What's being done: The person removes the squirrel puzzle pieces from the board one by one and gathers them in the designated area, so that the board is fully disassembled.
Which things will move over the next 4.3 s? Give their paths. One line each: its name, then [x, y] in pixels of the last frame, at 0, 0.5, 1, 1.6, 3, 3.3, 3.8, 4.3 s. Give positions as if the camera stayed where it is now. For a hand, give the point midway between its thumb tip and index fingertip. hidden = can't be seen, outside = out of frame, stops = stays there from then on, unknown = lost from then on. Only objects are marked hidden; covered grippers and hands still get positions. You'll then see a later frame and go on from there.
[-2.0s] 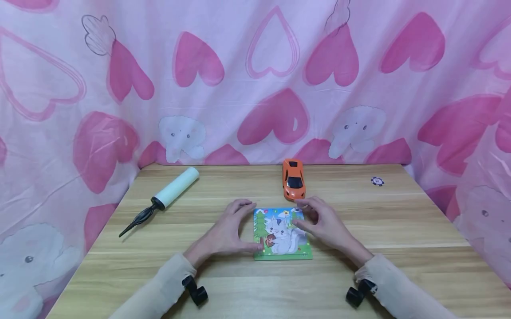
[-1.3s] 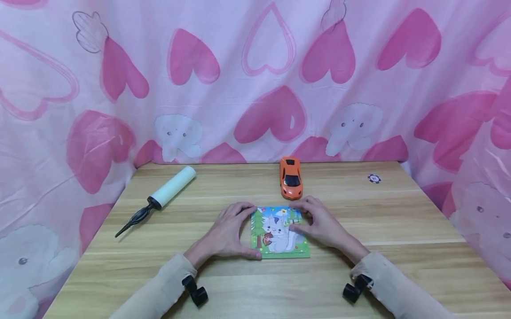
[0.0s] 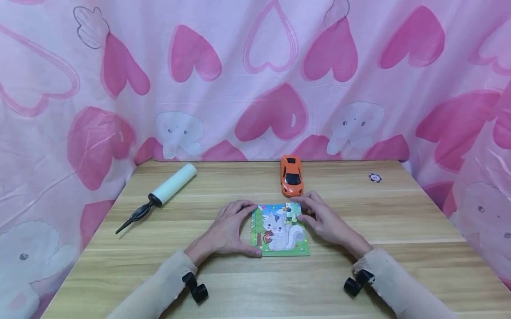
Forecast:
corner puzzle piece with green trees and sky: [293, 212] [305, 204] [327, 193] [358, 199] [363, 209] stops
right hand: [296, 209] [306, 206] [330, 194] [361, 200] [367, 208] [369, 205] [371, 192] [355, 186]

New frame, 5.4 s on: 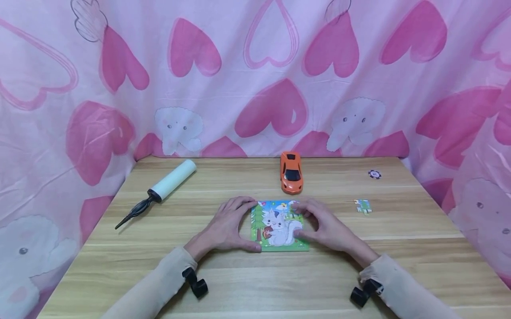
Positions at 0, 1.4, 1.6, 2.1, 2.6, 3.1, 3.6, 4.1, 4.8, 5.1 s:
puzzle piece with white squirrel tail: [295, 224] [295, 224] [294, 224] [294, 223] [295, 220] [303, 211] [323, 192] [357, 186] [376, 208] [374, 222]
right hand: [293, 222] [290, 228] [292, 226] [293, 225] [296, 220] [304, 210] [325, 192] [359, 187] [380, 209] [378, 222]

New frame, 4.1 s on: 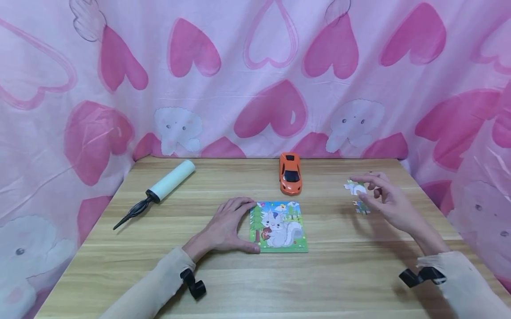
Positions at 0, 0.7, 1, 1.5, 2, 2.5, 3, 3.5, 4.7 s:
puzzle piece with white squirrel tail: [356, 188] [374, 210] [373, 224] [370, 229] stops
right hand: [358, 189] [379, 211] [377, 224] [373, 229] [373, 230] [373, 230] [359, 211] [313, 209] [294, 240]

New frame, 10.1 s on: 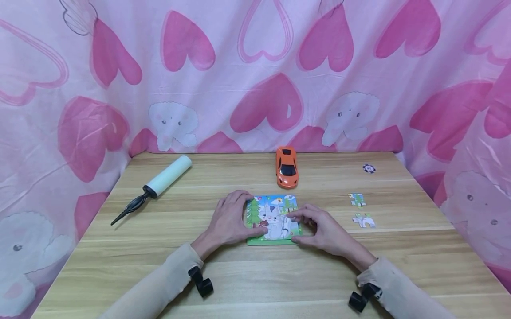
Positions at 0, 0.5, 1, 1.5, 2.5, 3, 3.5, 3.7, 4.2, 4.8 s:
corner puzzle piece with grass and white fur: [291, 227] [291, 226] [293, 223] [310, 208] [377, 202] [381, 232] [378, 246] stops
right hand: [290, 230] [292, 228] [294, 224] [311, 208] [382, 205] [386, 233] [382, 246] [382, 247] [383, 244] [377, 210]

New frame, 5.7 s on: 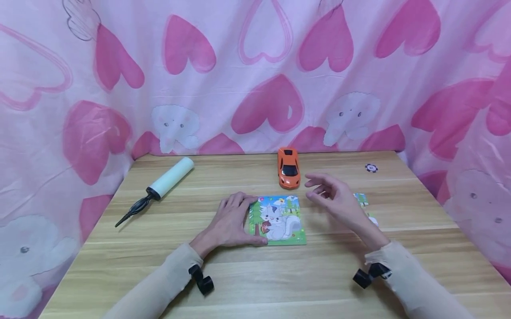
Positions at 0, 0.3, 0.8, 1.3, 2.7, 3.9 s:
puzzle piece with blue sky and squirrel ear: [274, 204] [274, 204] [274, 204] [274, 204] [276, 200] [329, 181]
right hand: [308, 185] [292, 192] [279, 205] [278, 207] [279, 202] [333, 181]

